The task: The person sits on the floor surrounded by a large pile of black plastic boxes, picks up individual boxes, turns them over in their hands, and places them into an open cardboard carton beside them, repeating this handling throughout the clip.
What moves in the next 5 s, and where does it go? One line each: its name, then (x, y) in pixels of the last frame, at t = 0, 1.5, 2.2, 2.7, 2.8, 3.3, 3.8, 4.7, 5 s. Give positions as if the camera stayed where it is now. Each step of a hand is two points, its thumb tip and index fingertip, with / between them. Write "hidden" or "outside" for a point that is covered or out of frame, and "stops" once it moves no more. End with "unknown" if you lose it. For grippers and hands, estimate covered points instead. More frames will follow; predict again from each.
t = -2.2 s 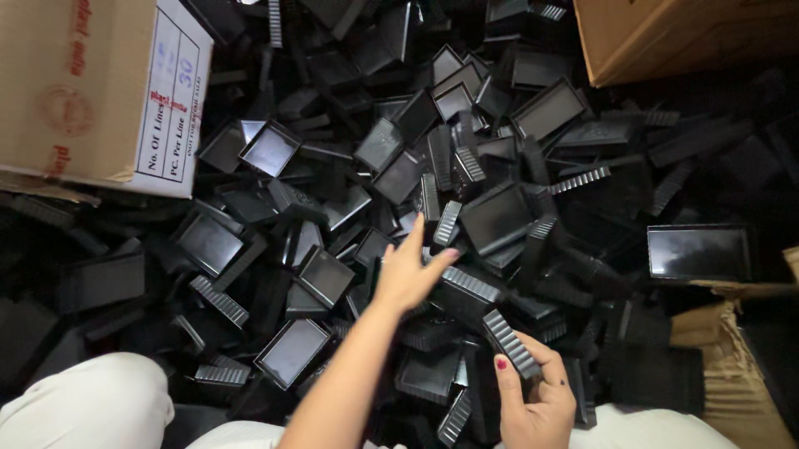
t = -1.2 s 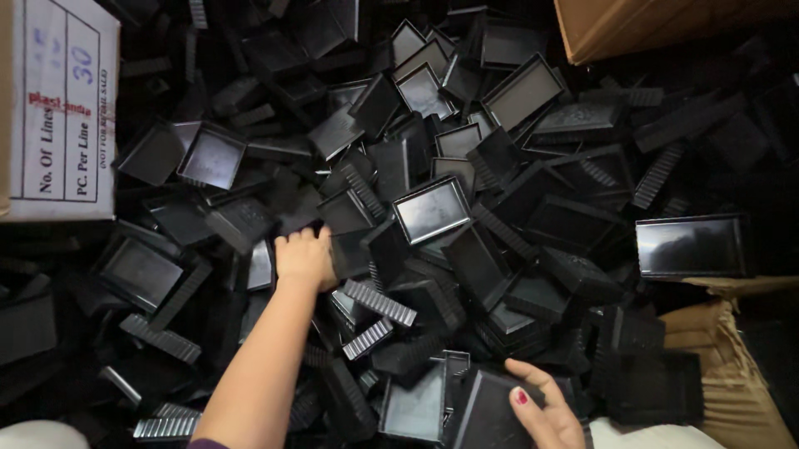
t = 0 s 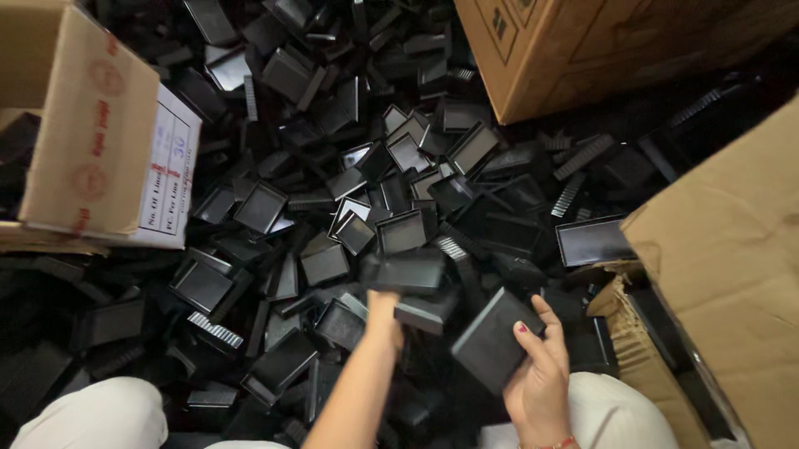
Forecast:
black plastic box half with embossed text: (497, 340) (459, 322) outside outside outside (341, 441) (306, 369) (294, 371) (312, 368)
left hand: (401, 275)/(409, 279) outside/(368, 441) outside/(358, 441) outside outside outside/(344, 427) (311, 369)/(309, 353) (301, 365)/(296, 357) (317, 363)/(316, 354)
right hand: (522, 329)/(532, 299) (472, 331)/(490, 295) outside (428, 351)/(410, 336) (423, 343)/(404, 322) (398, 440)/(387, 437) (377, 409)/(366, 395) (390, 439)/(345, 417) (414, 413)/(398, 382)

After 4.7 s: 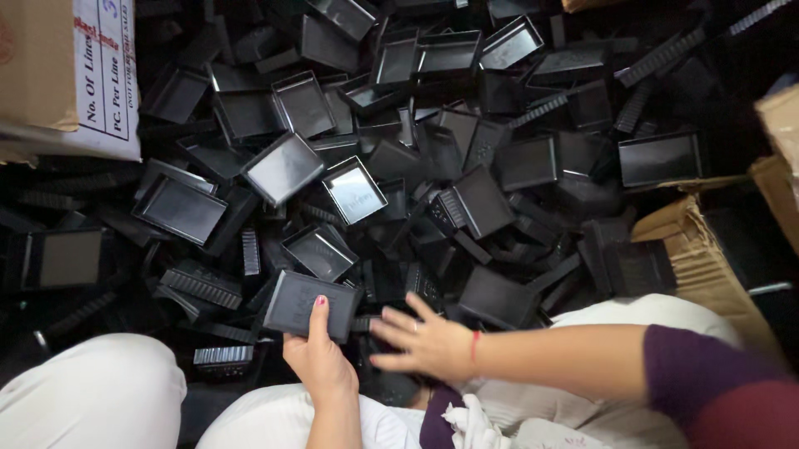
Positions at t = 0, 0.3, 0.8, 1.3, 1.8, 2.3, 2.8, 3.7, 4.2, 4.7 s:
black plastic box half with embossed text: (311, 307) (331, 302) (344, 300) (331, 296) (326, 303) (334, 296) (370, 296) (380, 303) (360, 303) (408, 329)
left hand: (319, 301)/(309, 292) (339, 297)/(332, 287) (351, 298)/(347, 285) (341, 291)/(332, 279) (334, 298)/(324, 290) (342, 291)/(336, 285) (375, 294)/(343, 276) (382, 297)/(357, 285) (349, 292)/(335, 271) (398, 342)/(394, 299)
right hand: (420, 366)/(370, 349) (433, 338)/(413, 309) (445, 181)/(441, 170) (421, 289)/(418, 280) (405, 226)/(407, 219) (470, 220)/(484, 186) (451, 213)/(457, 206) (414, 245)/(412, 188) (422, 279)/(438, 261) (432, 349)/(421, 301)

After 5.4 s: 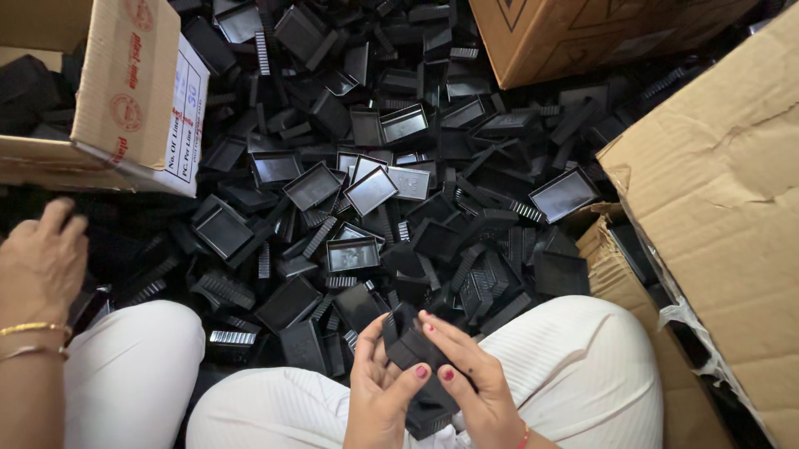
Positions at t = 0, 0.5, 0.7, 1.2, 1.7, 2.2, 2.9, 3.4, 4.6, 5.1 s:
black plastic box half with embossed text: (407, 362) (406, 371) (413, 373) (406, 411) (713, 32) hidden hidden hidden hidden hidden
black plastic box half: (427, 345) (454, 338) (432, 361) (414, 403) (719, 40) hidden hidden hidden hidden hidden
black plastic box lid: hidden hidden hidden hidden hidden (407, 263) (416, 305) (424, 331) (450, 371) (425, 394)
ribbed black plastic box half: hidden hidden hidden (367, 353) (367, 353) (367, 353) (374, 314) (406, 357) (414, 375) (412, 397)
left hand: (421, 369)/(392, 317) (411, 384)/(385, 325) (427, 387)/(397, 320) (379, 388)/(369, 356) (306, 314)/(358, 244) (343, 333)/(341, 331) (376, 317)/(372, 305) (392, 352)/(391, 303) (437, 402)/(405, 323) (423, 411)/(388, 343)
right hand: (441, 368)/(424, 329) (480, 361)/(452, 323) (455, 389)/(432, 344) (419, 430)/(414, 386) (697, 227)/(720, 167) (400, 281)/(402, 249) (440, 311)/(452, 299) (432, 366)/(438, 296) (472, 409)/(448, 356) (447, 420)/(424, 376)

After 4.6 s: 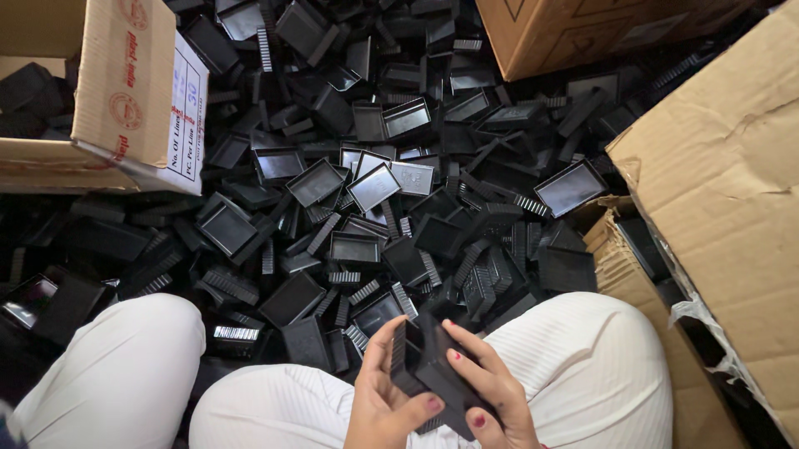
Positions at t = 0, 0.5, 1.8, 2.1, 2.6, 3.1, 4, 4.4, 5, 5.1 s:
black plastic box lid: (449, 368) (427, 391) hidden hidden hidden hidden hidden hidden hidden hidden
ribbed black plastic box half: (409, 372) (409, 394) hidden hidden hidden hidden hidden hidden hidden hidden
ribbed black plastic box half: hidden hidden (423, 219) (424, 225) (337, 319) (342, 317) (355, 323) (355, 321) (372, 309) (372, 310)
left hand: (437, 398)/(405, 319) (424, 407)/(389, 340) (383, 330)/(380, 324) (368, 305)/(371, 299) (314, 300)/(313, 294) (311, 301)/(318, 300) (323, 304)/(327, 301) (343, 302)/(329, 299) (365, 291)/(343, 285) (364, 293)/(343, 288)
right hand: (471, 407)/(447, 353) (448, 417)/(426, 373) (409, 271)/(392, 242) (424, 240)/(419, 234) (359, 293)/(352, 276) (415, 224)/(405, 208) (385, 290)/(368, 242) (351, 298)/(363, 254) (385, 262)/(383, 238) (392, 272)/(379, 241)

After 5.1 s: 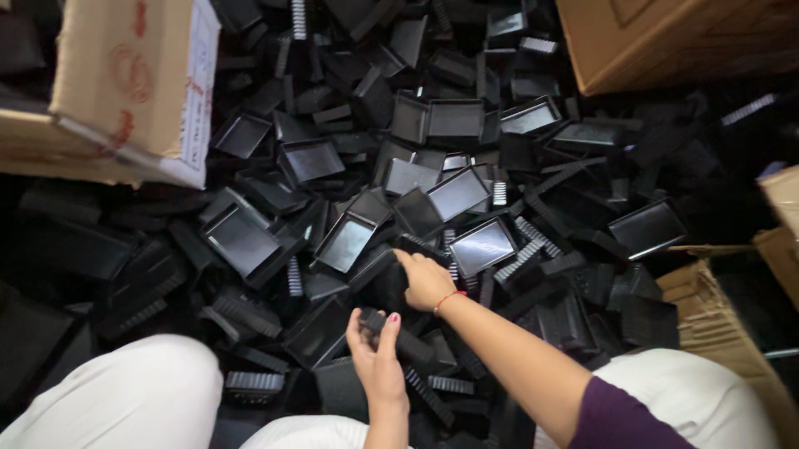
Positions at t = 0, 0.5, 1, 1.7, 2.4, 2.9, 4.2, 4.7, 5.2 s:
ribbed black plastic box half: (395, 337) (422, 333) (408, 345) (453, 387) (425, 413) outside hidden hidden hidden
black plastic box lid: hidden (419, 250) (464, 291) (507, 349) (436, 428) outside hidden hidden hidden
ribbed black plastic box half: hidden hidden (462, 349) (462, 349) (462, 349) (462, 349) (339, 372) stops
left hand: (392, 320)/(362, 309) (407, 316)/(398, 302) (380, 325)/(396, 319) (464, 391)/(424, 324) (407, 393)/(390, 377) outside (327, 359)/(325, 330) (337, 353)/(334, 328) (334, 358)/(332, 324)
right hand: (412, 290)/(399, 253) (438, 273)/(444, 235) (494, 298)/(485, 287) (532, 366)/(500, 328) outside/(442, 414) (453, 367)/(451, 328) outside/(374, 402) (425, 425)/(396, 368) (416, 406)/(420, 366)

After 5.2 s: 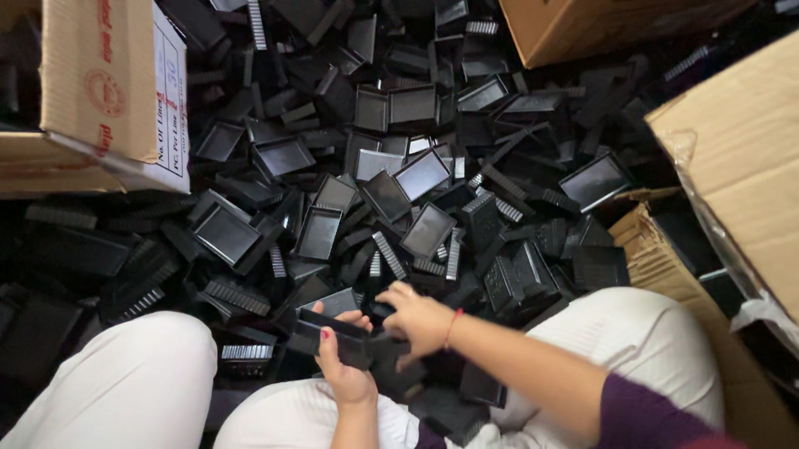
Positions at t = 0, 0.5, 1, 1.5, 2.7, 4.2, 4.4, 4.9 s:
ribbed black plastic box half: (330, 340) (327, 335) (320, 344) (328, 338) (355, 333) (371, 340) (365, 353) (361, 352)
left hand: (321, 331)/(319, 304) (305, 329)/(333, 309) (301, 339)/(300, 322) (313, 329)/(312, 316) (346, 316)/(350, 310) (368, 325)/(369, 321) (368, 329)/(368, 336) (363, 323)/(361, 316)
right hand: (405, 371)/(406, 335) (450, 237)/(431, 205) (403, 378)/(371, 353) (414, 282)/(392, 279) (415, 362)/(399, 351) (509, 232)/(524, 224) (493, 245)/(537, 250) (432, 183)/(494, 209)

